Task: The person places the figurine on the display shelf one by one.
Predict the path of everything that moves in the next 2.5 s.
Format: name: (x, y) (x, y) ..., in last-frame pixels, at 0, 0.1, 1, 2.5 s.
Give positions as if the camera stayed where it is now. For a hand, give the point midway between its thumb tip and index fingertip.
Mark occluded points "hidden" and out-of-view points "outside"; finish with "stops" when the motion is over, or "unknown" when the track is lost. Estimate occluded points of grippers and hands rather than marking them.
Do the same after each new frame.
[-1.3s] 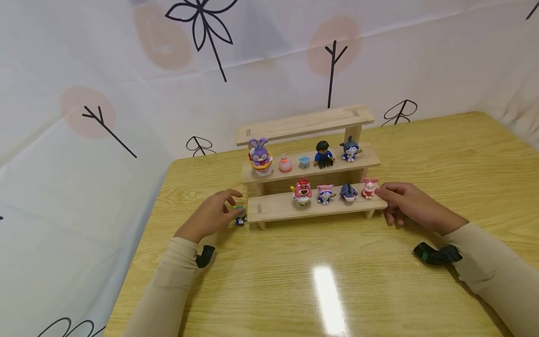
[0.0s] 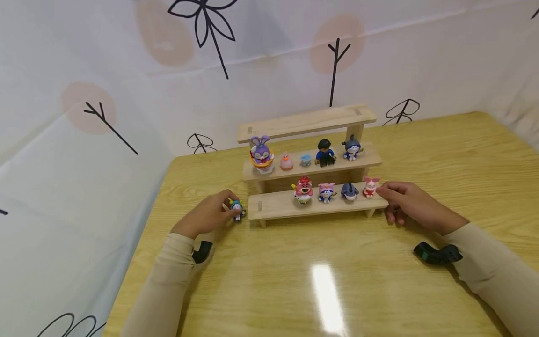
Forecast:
small figurine with teal hat: (237, 210) (236, 207) (249, 203) (270, 201)
left hand: (247, 208) (247, 205) (260, 201) (281, 202)

